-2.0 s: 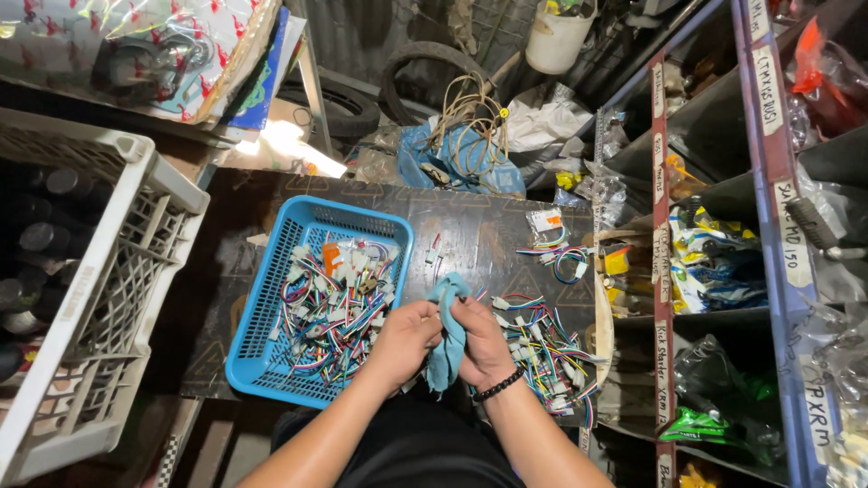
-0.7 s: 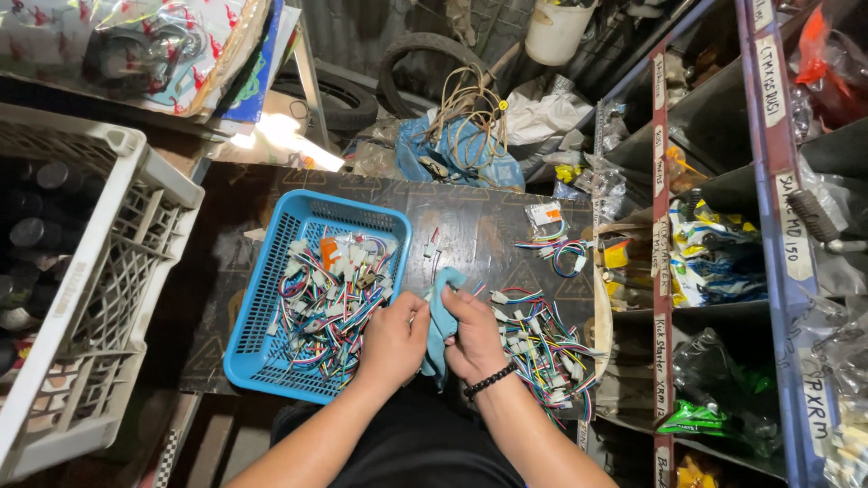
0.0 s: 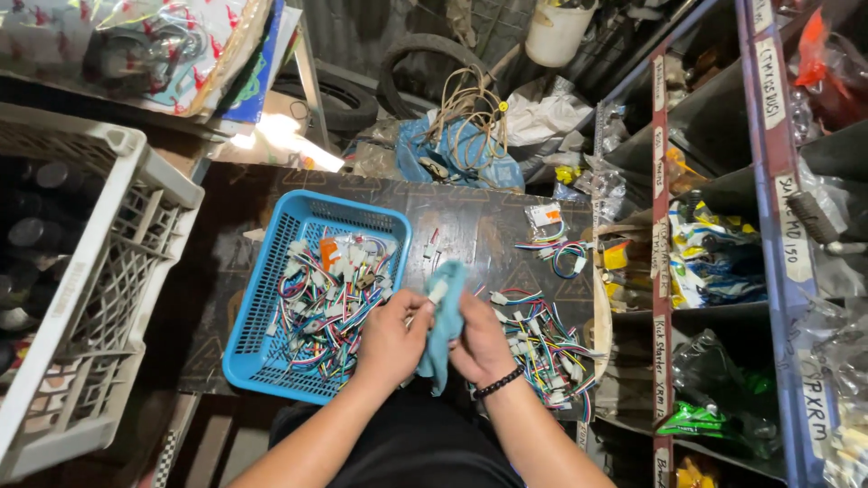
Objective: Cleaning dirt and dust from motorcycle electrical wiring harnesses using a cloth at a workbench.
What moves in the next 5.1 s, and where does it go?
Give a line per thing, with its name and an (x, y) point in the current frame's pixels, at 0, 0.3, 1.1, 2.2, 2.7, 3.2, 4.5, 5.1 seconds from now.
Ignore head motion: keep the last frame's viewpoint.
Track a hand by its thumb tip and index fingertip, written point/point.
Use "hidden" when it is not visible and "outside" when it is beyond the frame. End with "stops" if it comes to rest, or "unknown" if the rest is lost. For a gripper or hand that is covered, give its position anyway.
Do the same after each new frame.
light blue cloth: (442, 323) (446, 319) (437, 330) (439, 335) (442, 310) (457, 302) (429, 308) (391, 303)
wiring harness with white plug and green-white wires: (435, 293) (429, 307) (423, 299) (389, 287) (426, 310) (424, 294) (415, 307) (374, 318)
left hand: (428, 308)/(430, 312) (436, 315)/(436, 310) (431, 315)/(427, 291) (363, 277)/(372, 280) (438, 316)/(428, 304) (426, 310)/(417, 298) (420, 317)/(414, 298) (385, 335)/(371, 317)
right hand: (454, 285)/(447, 298) (466, 274)/(455, 297) (440, 294)/(442, 304) (460, 304)/(459, 313) (437, 297)/(439, 307) (464, 282)/(465, 284) (423, 291)/(435, 309) (383, 311)/(385, 323)

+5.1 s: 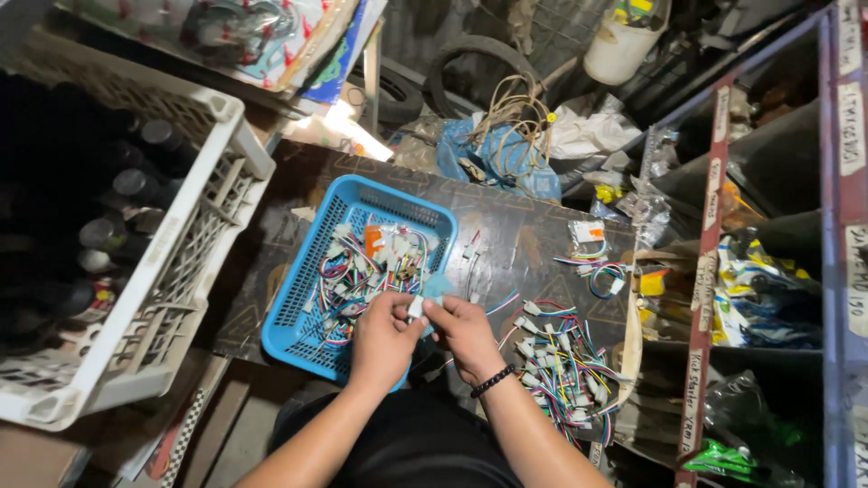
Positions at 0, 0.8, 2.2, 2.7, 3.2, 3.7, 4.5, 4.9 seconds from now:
light blue cloth: (434, 296) (489, 325) (540, 323) (533, 321) (502, 327) (488, 328) (479, 333) (479, 332)
wiring harness with white plug and green-white wires: (415, 308) (478, 318) (551, 294) hidden hidden hidden hidden hidden
short wiring harness with white plug: hidden hidden hidden (529, 294) (488, 299) (476, 295) (475, 306) (472, 305)
left hand: (423, 325)/(411, 306) (485, 342)/(475, 314) (538, 308)/(532, 293) (529, 301)/(522, 296) (490, 305)/(487, 298) (478, 303)/(469, 282) (474, 318)/(479, 292) (473, 315)/(479, 294)
right hand: (425, 302)/(425, 314) (492, 304)/(484, 317) (550, 311)/(548, 304) (546, 309)/(543, 304) (505, 307)/(499, 306) (508, 294)/(504, 294) (491, 301)/(482, 294) (493, 296)/(480, 299)

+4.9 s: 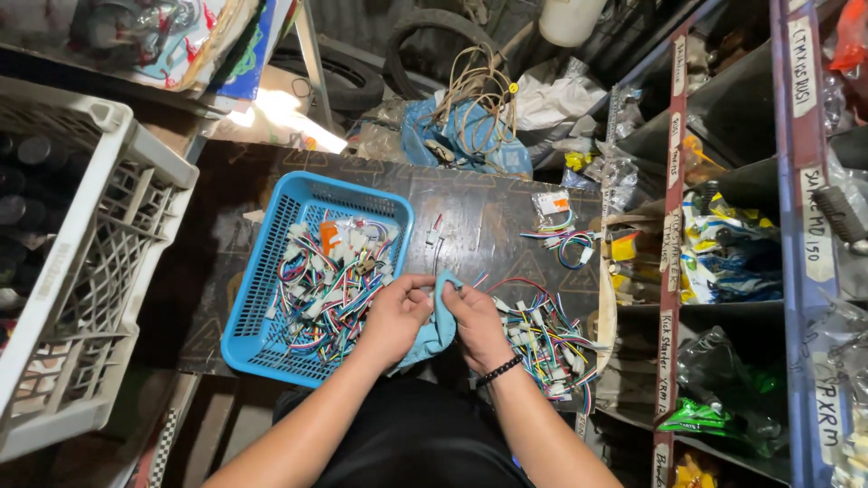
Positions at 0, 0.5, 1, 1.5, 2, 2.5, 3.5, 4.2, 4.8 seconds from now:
light blue cloth: (435, 323) (439, 314) (427, 312) (441, 267) (442, 308) (448, 284) (451, 284) stops
short wiring harness with white plug: (429, 296) (428, 283) (421, 284) (408, 280) (435, 287) (434, 305) (440, 311) (451, 305) (450, 310)
left hand: (431, 305)/(436, 284) (425, 292)/(429, 272) (431, 296)/(424, 275) (417, 289)/(413, 276) (431, 295)/(435, 287) (441, 303)/(439, 300) (443, 313)/(441, 303) stops
right hand: (445, 284)/(434, 289) (457, 278)/(457, 291) (451, 280)/(449, 291) (463, 277)/(462, 282) (449, 294)/(447, 280) (445, 291)/(448, 298) (449, 294)/(450, 294) (462, 296)/(461, 287) (463, 302)/(459, 294)

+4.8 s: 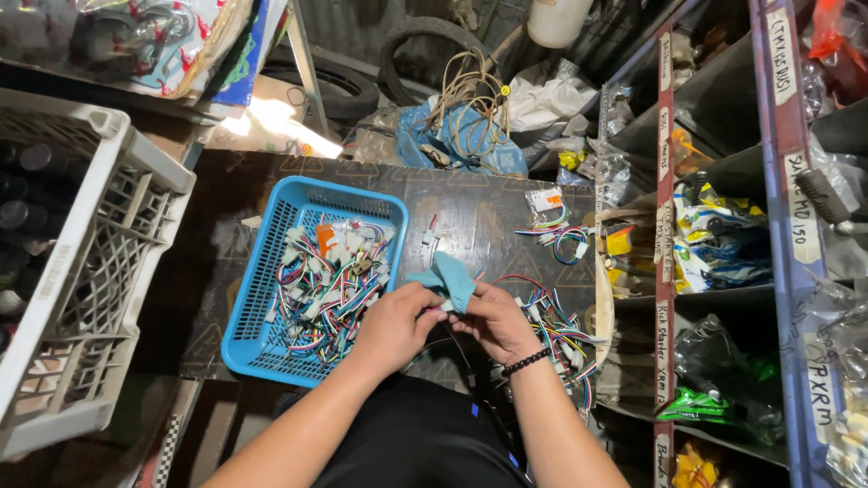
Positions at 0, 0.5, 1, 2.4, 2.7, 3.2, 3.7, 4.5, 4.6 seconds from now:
light blue cloth: (449, 279) (451, 283) (454, 284) (443, 289) (447, 292) stops
short wiring harness with white plug: (445, 306) (448, 308) (448, 310) (440, 313) (441, 315) (441, 324) (439, 323) (434, 316) (434, 318)
right hand: (457, 299)/(453, 291) (461, 300)/(455, 291) (460, 301)/(458, 287) (442, 305)/(440, 290) (453, 312)/(446, 299) (450, 321)/(445, 300) (445, 322)/(445, 292) stops

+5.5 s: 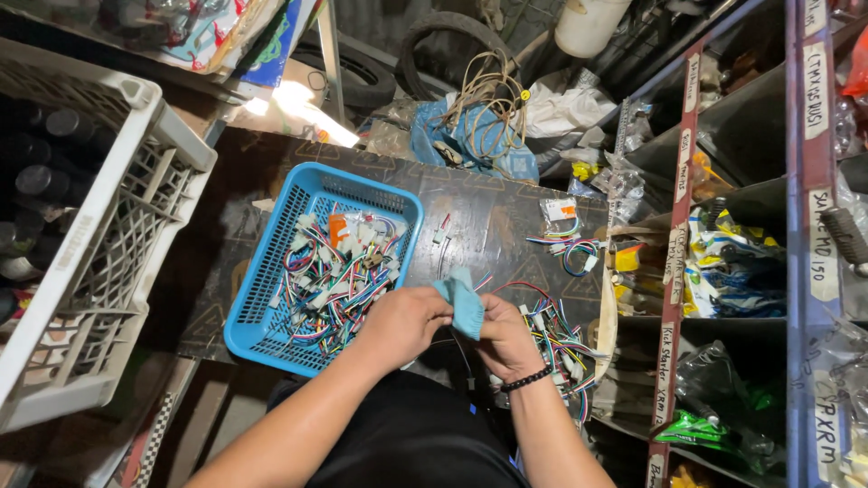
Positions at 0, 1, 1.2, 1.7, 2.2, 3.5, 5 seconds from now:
light blue cloth: (462, 302) (466, 296) (464, 296) (458, 298) (459, 302) (410, 292) (518, 310)
short wiring harness with white plug: (449, 321) (454, 321) (451, 319) hidden hidden (387, 276) (514, 284)
left hand: (446, 318)/(446, 319) (451, 319)/(450, 318) (450, 317)/(447, 316) (450, 314)/(444, 314) (444, 312)/(441, 309) (397, 301)/(389, 305) (513, 299)/(513, 285)
right hand: (458, 323)/(470, 312) (459, 311)/(460, 295) (461, 314)/(460, 295) (450, 312)/(448, 290) (450, 314)/(457, 300) (406, 271)/(402, 268) (532, 275)/(528, 282)

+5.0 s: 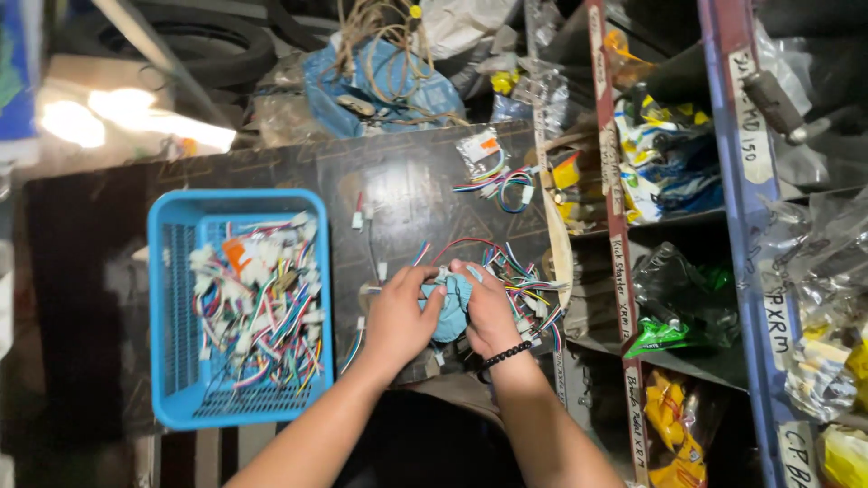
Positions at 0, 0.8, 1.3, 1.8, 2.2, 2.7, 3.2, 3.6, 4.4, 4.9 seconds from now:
light blue cloth: (449, 304) (507, 226) (510, 225) (501, 240) (455, 274) (386, 351) (356, 364) (363, 358) (358, 352) (353, 353)
looped multicolour wiring harness: (514, 191) (514, 191) (510, 190) (487, 201) (438, 236) (355, 308) (348, 324) (362, 311) (344, 335) (334, 334)
left hand: (441, 293)/(437, 276) (503, 208)/(495, 195) (506, 207)/(506, 195) (501, 218)/(501, 211) (445, 258)/(444, 249) (334, 337)/(345, 334) (345, 355)/(356, 362) (349, 351)/(360, 360) (335, 339)/(351, 345) (323, 332)/(336, 343)
right hand: (453, 260)/(452, 269) (520, 197)/(531, 201) (516, 196)/(529, 194) (509, 211)/(508, 207) (457, 240)/(453, 239) (412, 296)/(396, 305) (349, 340)/(344, 330) (357, 329)/(364, 322) (345, 338)/(362, 348) (350, 342)/(345, 344)

